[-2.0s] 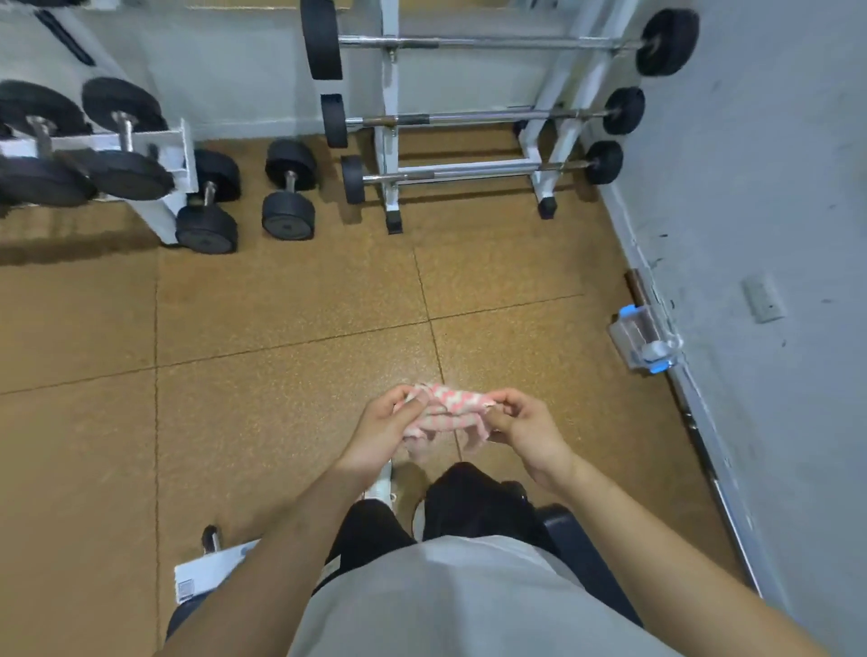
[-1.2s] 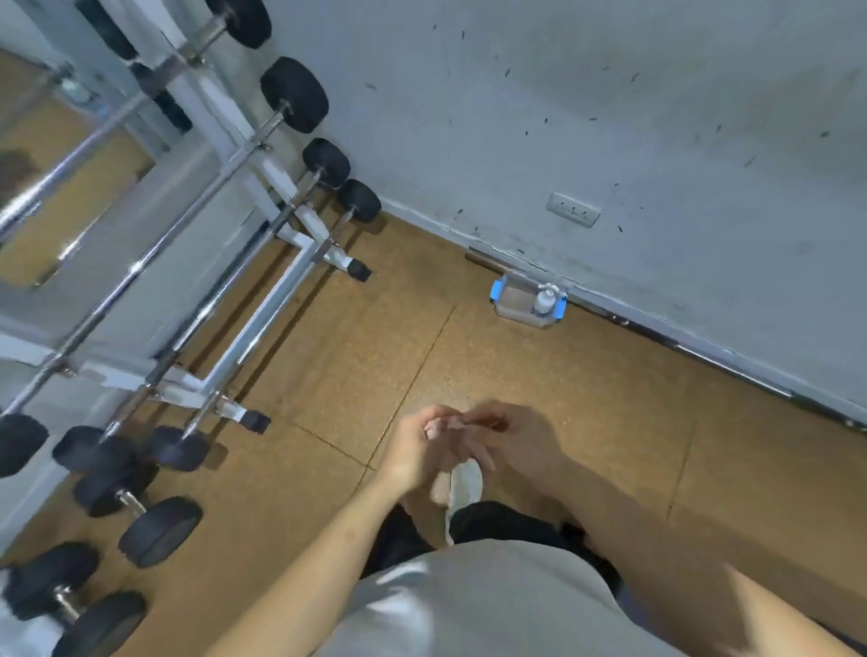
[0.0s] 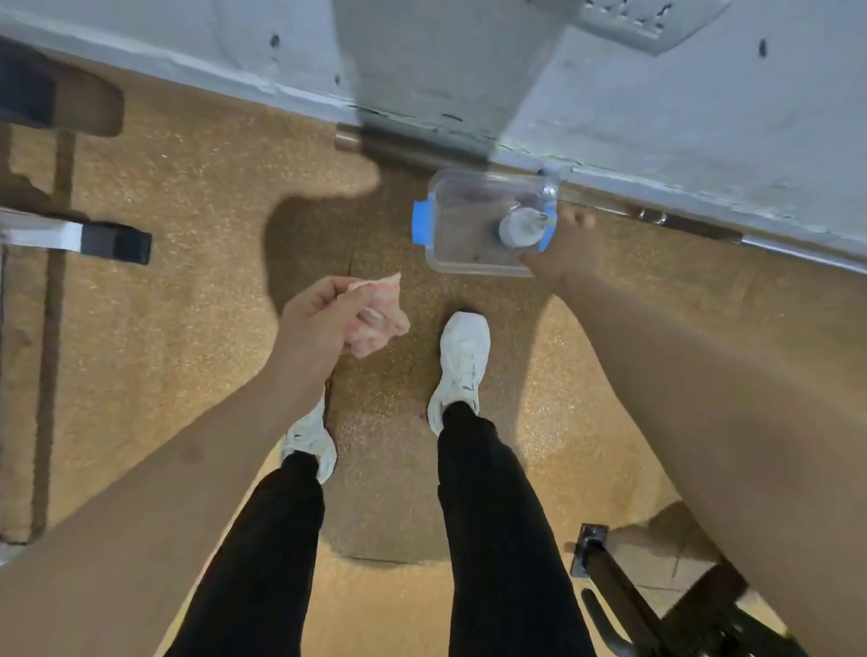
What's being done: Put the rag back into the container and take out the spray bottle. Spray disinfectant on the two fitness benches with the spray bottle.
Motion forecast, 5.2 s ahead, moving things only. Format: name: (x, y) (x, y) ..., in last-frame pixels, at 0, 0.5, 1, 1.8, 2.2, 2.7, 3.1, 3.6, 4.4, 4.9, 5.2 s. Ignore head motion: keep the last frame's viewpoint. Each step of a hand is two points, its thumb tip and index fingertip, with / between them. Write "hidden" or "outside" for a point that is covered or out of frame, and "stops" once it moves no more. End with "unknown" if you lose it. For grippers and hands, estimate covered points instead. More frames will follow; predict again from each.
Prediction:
pink and white rag: (377, 313) (449, 288) (556, 331) hidden hidden hidden hidden hidden hidden hidden hidden
white and teal spray bottle: (523, 226) (528, 221) (663, 294) hidden outside outside outside outside outside outside outside
left hand: (397, 287)/(382, 295) (451, 266)/(446, 274) (596, 302)/(544, 295) unknown
right hand: (521, 254)/(553, 215) (566, 205)/(572, 222) outside unknown

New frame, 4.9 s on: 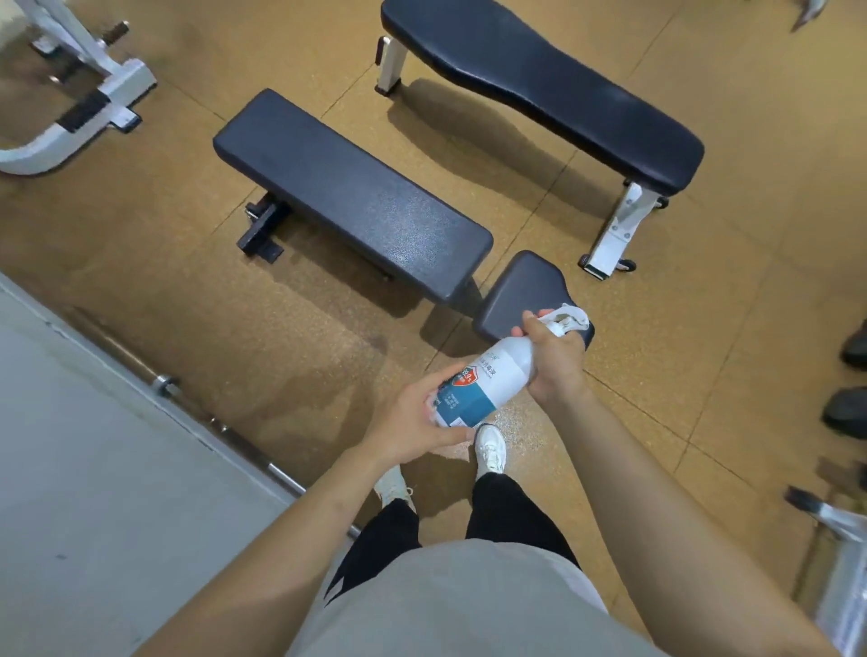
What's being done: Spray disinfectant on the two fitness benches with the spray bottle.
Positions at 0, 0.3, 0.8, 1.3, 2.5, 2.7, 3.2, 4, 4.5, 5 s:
pink and white rag: (432, 408) (419, 395) (404, 300) (389, 255) (407, 267) (427, 281) (422, 302) (373, 283) (327, 259) (203, 155)
white and teal spray bottle: (492, 378) (485, 371) (467, 294) (454, 264) (469, 287) (482, 302) (476, 305) (425, 282) (376, 271) (258, 166)
left hand: (478, 439)/(466, 364) (460, 422)/(452, 356) (442, 326)/(437, 276) (417, 289)/(432, 241) (423, 307)/(452, 263) (440, 321)/(469, 282) (430, 339)/(455, 307) (382, 313)/(410, 290) (329, 288)/(368, 271) (208, 181)/(242, 166)
right hand: (521, 315)/(536, 316) (524, 308)/(539, 317) (510, 254)/(526, 260) (503, 230)/(526, 240) (526, 260)/(539, 275) (538, 273)/(556, 289) (522, 254)/(539, 274) (461, 247)/(484, 247) (420, 245)/(447, 249) (303, 140)/(319, 140)

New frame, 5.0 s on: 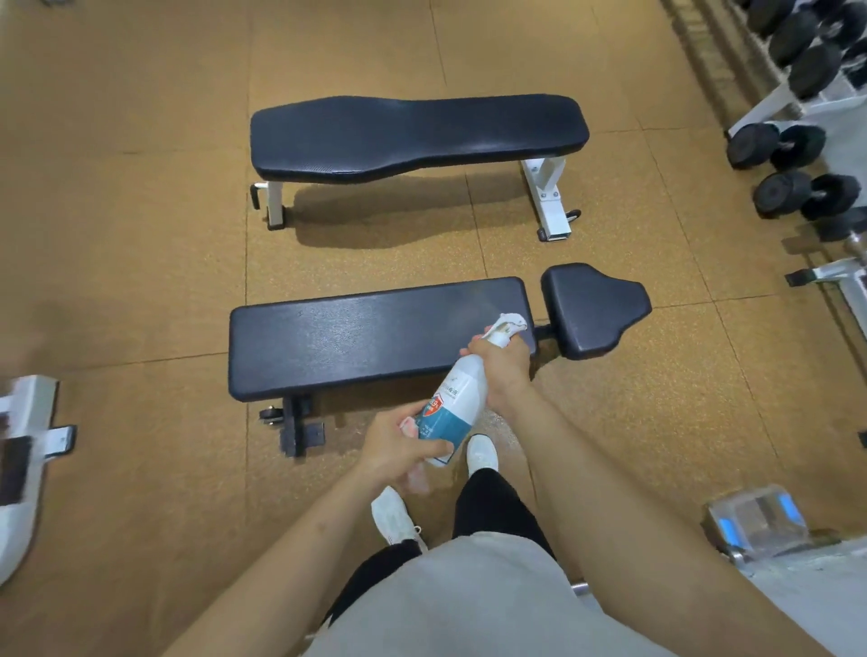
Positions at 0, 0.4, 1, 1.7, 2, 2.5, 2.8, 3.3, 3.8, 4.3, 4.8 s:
pink and white rag: (410, 431) (348, 369) (279, 296) (116, 252) (76, 286) (77, 290) (62, 234) (32, 211) (57, 203) (89, 105) (103, 66)
white and teal spray bottle: (459, 398) (394, 333) (328, 274) (172, 245) (163, 257) (164, 291) (131, 252) (105, 241) (134, 208) (154, 97) (161, 41)
left hand: (453, 451)/(440, 409) (386, 387)/(379, 353) (310, 310)/(308, 287) (121, 272)/(157, 250) (108, 278)/(138, 254) (104, 295)/(139, 281) (75, 245)/(117, 240) (38, 221)/(98, 230) (73, 212)/(122, 206) (103, 113)/(136, 109) (121, 56)/(156, 69)
right hand: (467, 345)/(481, 335) (403, 293)/(410, 280) (339, 238)/(349, 231) (216, 201)/(224, 208) (218, 216)/(231, 228) (225, 271)/(236, 280) (195, 248)/(201, 259) (176, 243)/(187, 257) (196, 190)/(203, 199) (194, 65)/(207, 76) (189, 4)/(203, 10)

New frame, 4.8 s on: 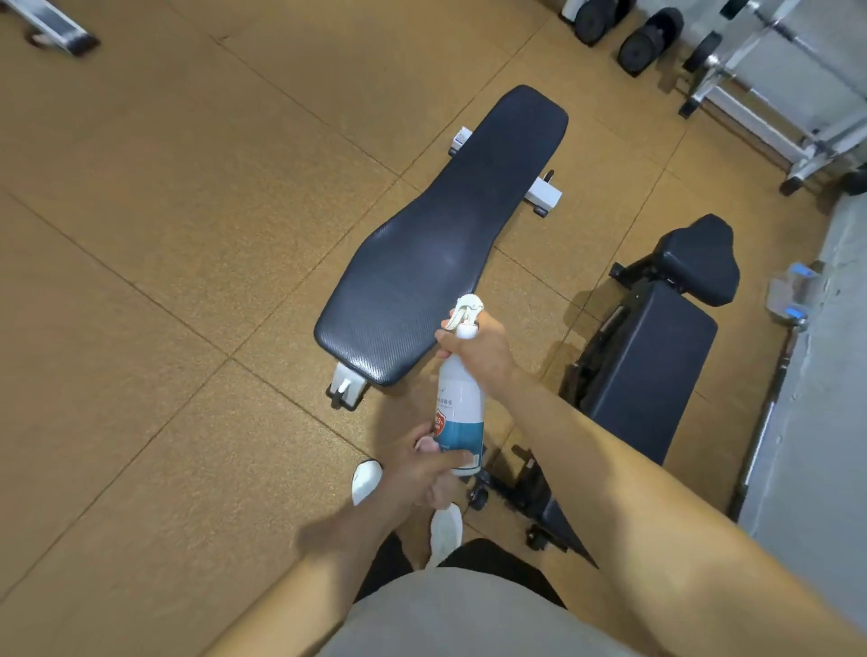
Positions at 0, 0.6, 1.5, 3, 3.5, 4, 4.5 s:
pink and white rag: (436, 488) (481, 406) (593, 260) (648, 152) (691, 111) (689, 95) (671, 58)
white and teal spray bottle: (459, 402) (500, 330) (611, 203) (656, 100) (698, 64) (698, 49) (660, 7)
left hand: (471, 462)/(448, 429) (510, 385)/(489, 361) (624, 243)/(604, 231) (672, 128)/(642, 128) (721, 86)/(683, 89) (712, 73)/(680, 75) (688, 28)/(652, 42)
right hand: (437, 337)/(451, 329) (481, 267)/(490, 263) (598, 147)/(602, 153) (642, 51)/(643, 51) (685, 20)/(691, 21) (685, 4)/(696, 5) outside

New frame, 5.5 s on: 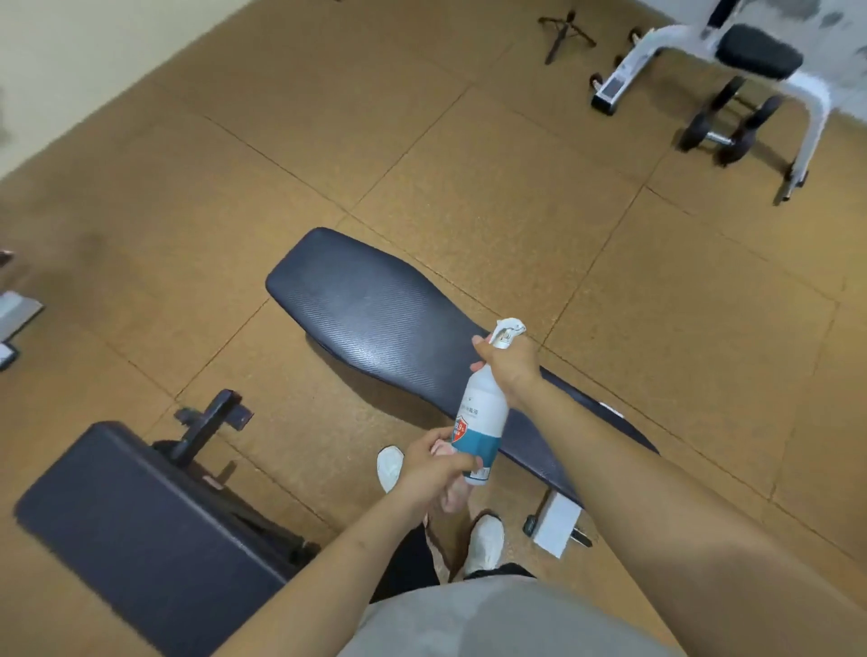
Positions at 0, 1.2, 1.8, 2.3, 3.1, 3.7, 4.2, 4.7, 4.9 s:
pink and white rag: (454, 490) (444, 463) (399, 643) outside (240, 562) (323, 599) outside outside outside
white and teal spray bottle: (482, 413) (423, 385) (315, 586) outside (174, 514) (247, 569) outside outside outside
left hand: (481, 466)/(464, 437) (446, 423)/(412, 417) (370, 606)/(347, 612) outside (207, 534)/(195, 545) (285, 582)/(276, 590) outside outside outside
right hand: (474, 340)/(486, 346) (383, 329)/(392, 325) (220, 593)/(230, 573) outside/(211, 650) (104, 504)/(104, 490) (158, 594)/(173, 568) outside outside outside

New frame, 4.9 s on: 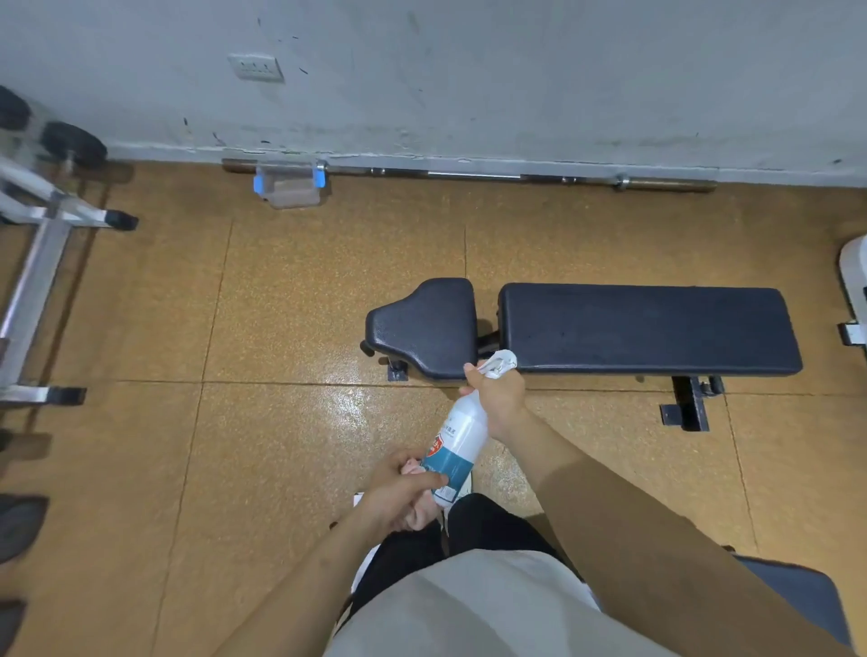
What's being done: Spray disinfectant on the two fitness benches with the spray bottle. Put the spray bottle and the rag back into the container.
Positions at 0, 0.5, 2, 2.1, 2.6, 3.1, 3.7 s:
pink and white rag: (421, 507) (413, 472) (140, 117) (138, 90) (138, 21) (182, 56) (251, 147)
white and teal spray bottle: (459, 438) (448, 405) (245, 100) (247, 88) (246, 22) (250, 51) (280, 141)
left hand: (444, 485)/(434, 462) (435, 445)/(422, 423) (109, 95)/(148, 111) (96, 66)/(140, 85) (143, 19)/(143, 22) (183, 58)/(183, 56) (248, 140)/(251, 146)
right hand: (463, 371)/(475, 375) (453, 336)/(462, 345) (254, 70)/(255, 77) (257, 57)/(261, 63) (247, 4)/(252, 12) (260, 45)/(262, 49) (286, 132)/(288, 135)

